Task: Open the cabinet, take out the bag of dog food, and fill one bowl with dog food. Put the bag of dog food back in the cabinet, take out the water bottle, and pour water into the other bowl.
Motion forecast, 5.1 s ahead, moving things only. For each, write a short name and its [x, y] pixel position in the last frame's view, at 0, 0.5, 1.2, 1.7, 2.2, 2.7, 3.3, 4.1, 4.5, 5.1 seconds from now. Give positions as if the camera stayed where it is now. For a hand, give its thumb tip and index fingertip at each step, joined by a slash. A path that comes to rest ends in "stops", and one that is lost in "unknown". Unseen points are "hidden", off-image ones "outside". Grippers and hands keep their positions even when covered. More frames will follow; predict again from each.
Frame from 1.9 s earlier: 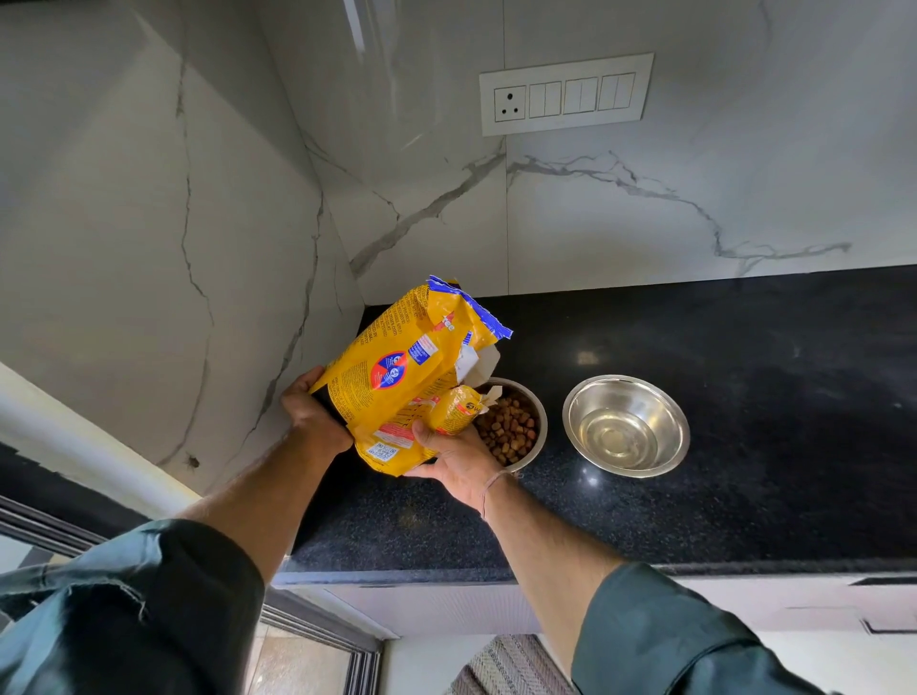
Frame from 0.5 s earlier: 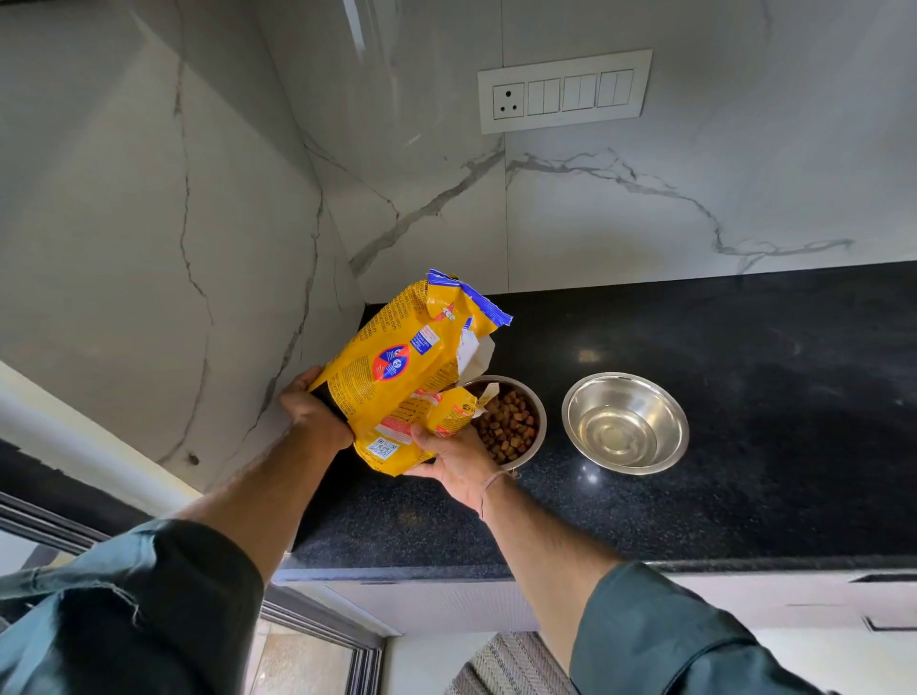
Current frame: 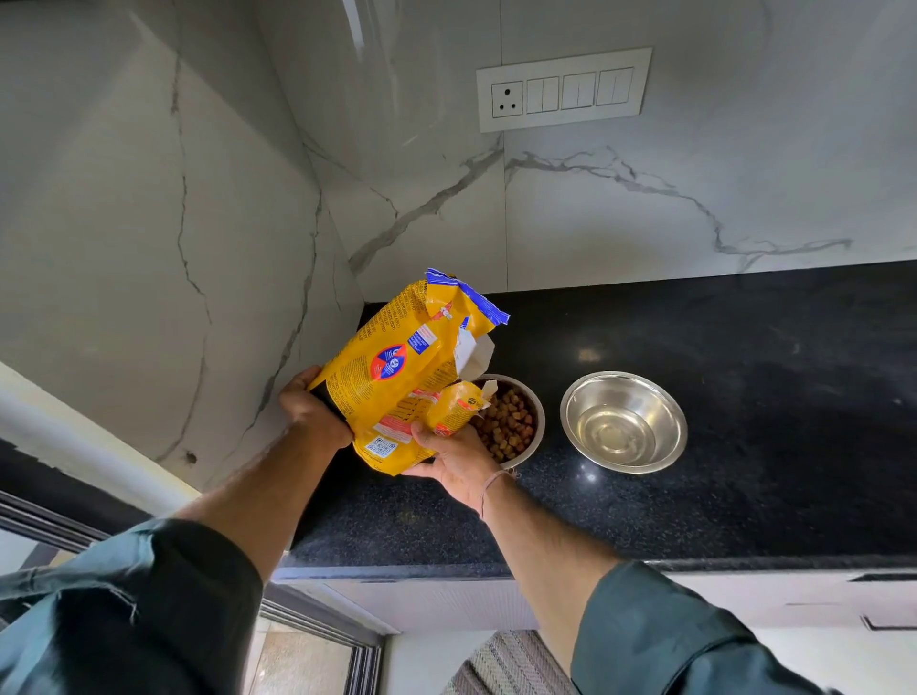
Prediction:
yellow dog food bag: [407, 368] [409, 369] [411, 369] [414, 366] [413, 365] [415, 368] [415, 368] [391, 362] [392, 344] [412, 251]
left hand: [315, 373]/[336, 367] [316, 372]/[339, 365] [317, 369]/[339, 365] [321, 368]/[340, 360] [320, 366]/[340, 360] [322, 364]/[341, 359] [324, 364]/[344, 358] [313, 392]/[332, 373] [324, 395]/[340, 380] [338, 326]/[342, 320]
right hand: [406, 428]/[408, 408] [411, 424]/[409, 406] [410, 422]/[410, 402] [412, 419]/[413, 400] [409, 418]/[408, 402] [410, 419]/[409, 401] [411, 420]/[413, 398] [405, 414]/[408, 394] [414, 390]/[430, 366] [436, 304]/[469, 256]

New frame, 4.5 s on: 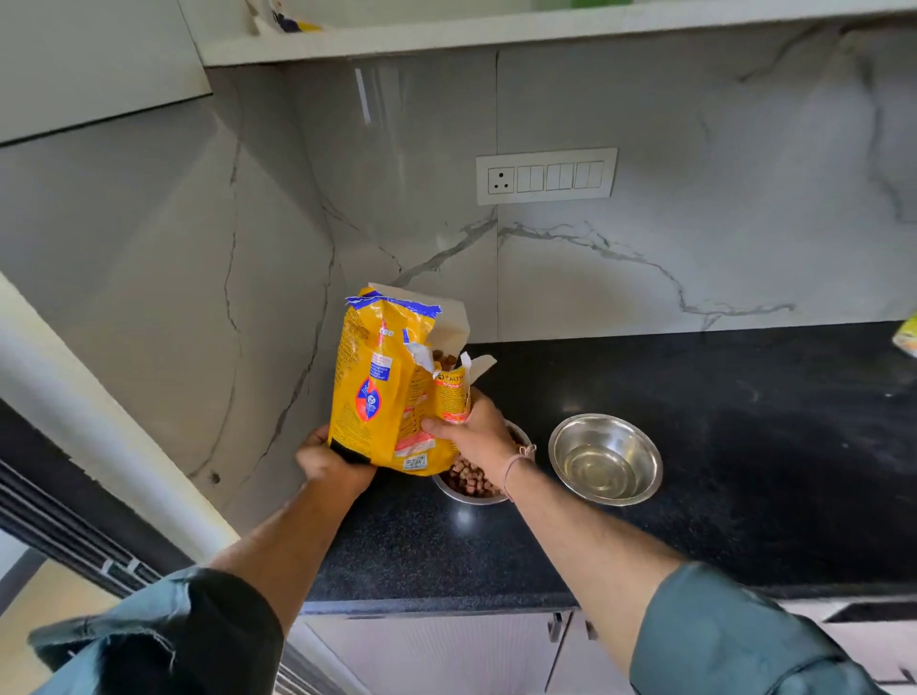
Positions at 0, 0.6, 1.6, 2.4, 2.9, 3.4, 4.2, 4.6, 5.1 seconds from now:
yellow dog food bag: [400, 381] [436, 295] outside outside outside outside outside stops
left hand: [335, 427]/[350, 413] [362, 360]/[367, 354] outside outside outside outside outside [459, 2]/outside [456, 5]/outside
right hand: [420, 422]/[433, 402] [451, 341]/[476, 305] outside outside outside outside outside outside outside

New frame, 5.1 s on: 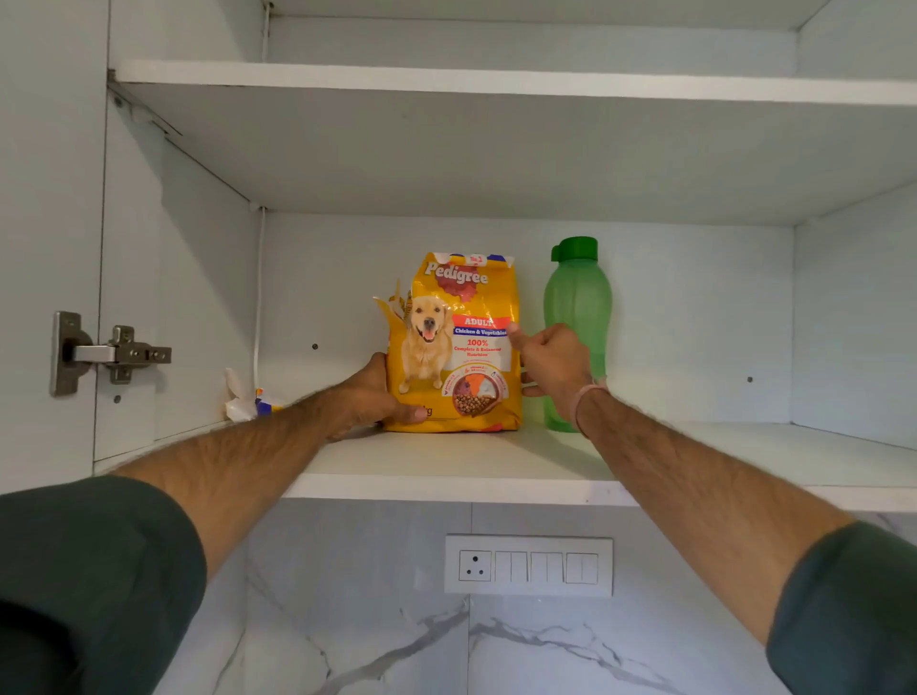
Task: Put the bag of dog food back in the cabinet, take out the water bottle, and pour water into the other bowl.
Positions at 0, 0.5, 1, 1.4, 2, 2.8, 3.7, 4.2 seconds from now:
yellow dog food bag: [456, 345] [435, 366] stops
green plastic water bottle: [579, 322] [575, 338] [581, 335] [627, 328] outside outside outside outside
green bottle cap: [576, 249] [576, 249] [586, 228] [641, 157] [726, 622] outside outside outside
left hand: [432, 414]/[405, 363] [426, 427]/[370, 376] [437, 435]/[412, 436] [531, 438]/[512, 428] outside/[702, 555] outside outside outside
right hand: [508, 324]/[529, 345] [554, 378]/[614, 360] [566, 385]/[618, 367] [620, 421]/[636, 382] outside outside outside outside

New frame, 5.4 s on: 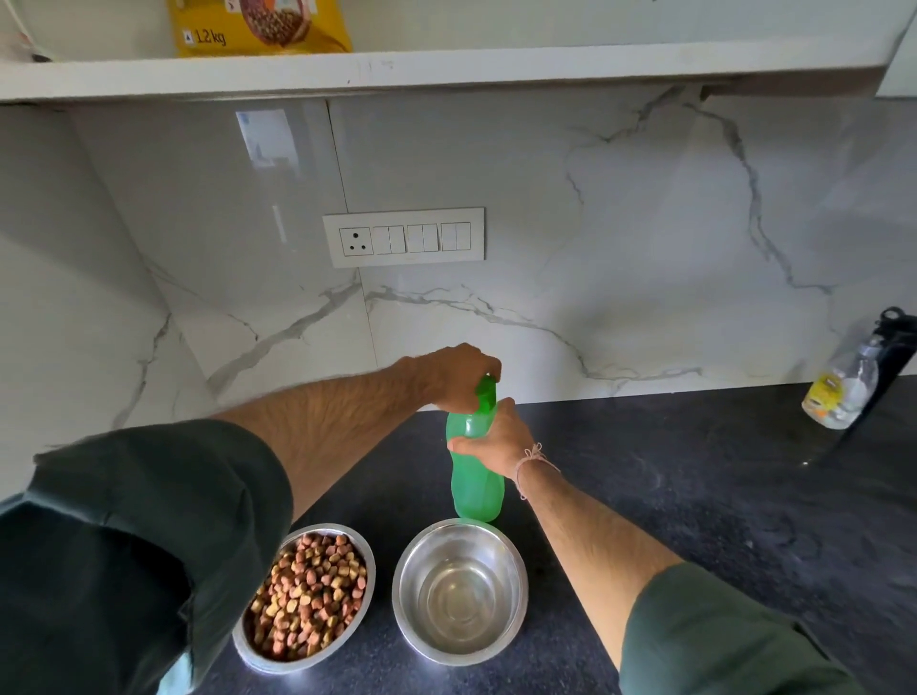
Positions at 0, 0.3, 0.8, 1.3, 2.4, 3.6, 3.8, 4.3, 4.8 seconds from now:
green plastic water bottle: [474, 457] [476, 460] [476, 460] [474, 456] [476, 450] [535, 480] [552, 546] [573, 664] [549, 690]
green bottle cap: [484, 390] [485, 396] [486, 387] [479, 372] [433, 489] [426, 498] stops
left hand: [475, 400]/[490, 377] [464, 408]/[499, 376] [488, 404]/[488, 373] [497, 367]/[466, 367] [445, 516]/[422, 477] [550, 472]/[515, 445] [549, 525]/[507, 506] [543, 634]/[520, 621] [512, 641]/[497, 639]
right hand: [445, 444]/[484, 414] [444, 444]/[482, 413] [446, 445]/[483, 415] [443, 445]/[483, 415] [444, 443]/[483, 416] [526, 540]/[547, 464] [547, 614]/[568, 526] outside/[601, 647] outside/[587, 693]

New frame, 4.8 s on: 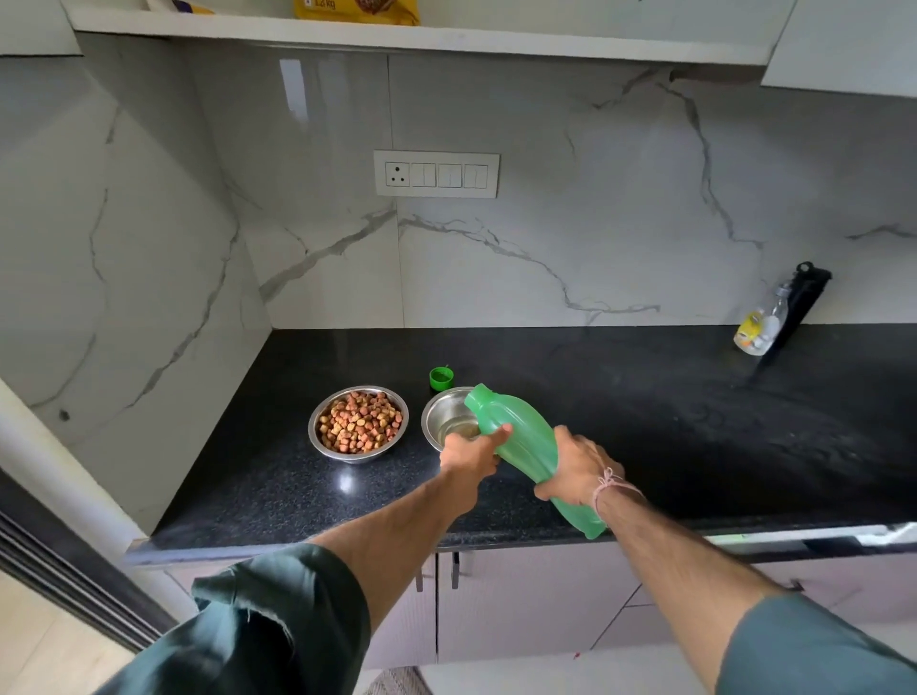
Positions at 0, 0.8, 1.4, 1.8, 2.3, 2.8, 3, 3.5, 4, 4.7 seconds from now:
green plastic water bottle: [530, 453] [529, 460] [529, 463] [530, 464] [535, 461] [543, 453] [546, 452] stops
left hand: [508, 427]/[498, 434] [500, 430]/[490, 436] [501, 431]/[487, 439] [500, 430]/[487, 439] [504, 430]/[492, 438] [518, 434]/[506, 436] stops
right hand: [537, 497]/[554, 454] [532, 504]/[550, 461] [529, 506]/[547, 461] [532, 506]/[549, 460] [537, 503]/[553, 455] [551, 497]/[564, 450] [554, 496]/[566, 447] [559, 493]/[569, 445] stops

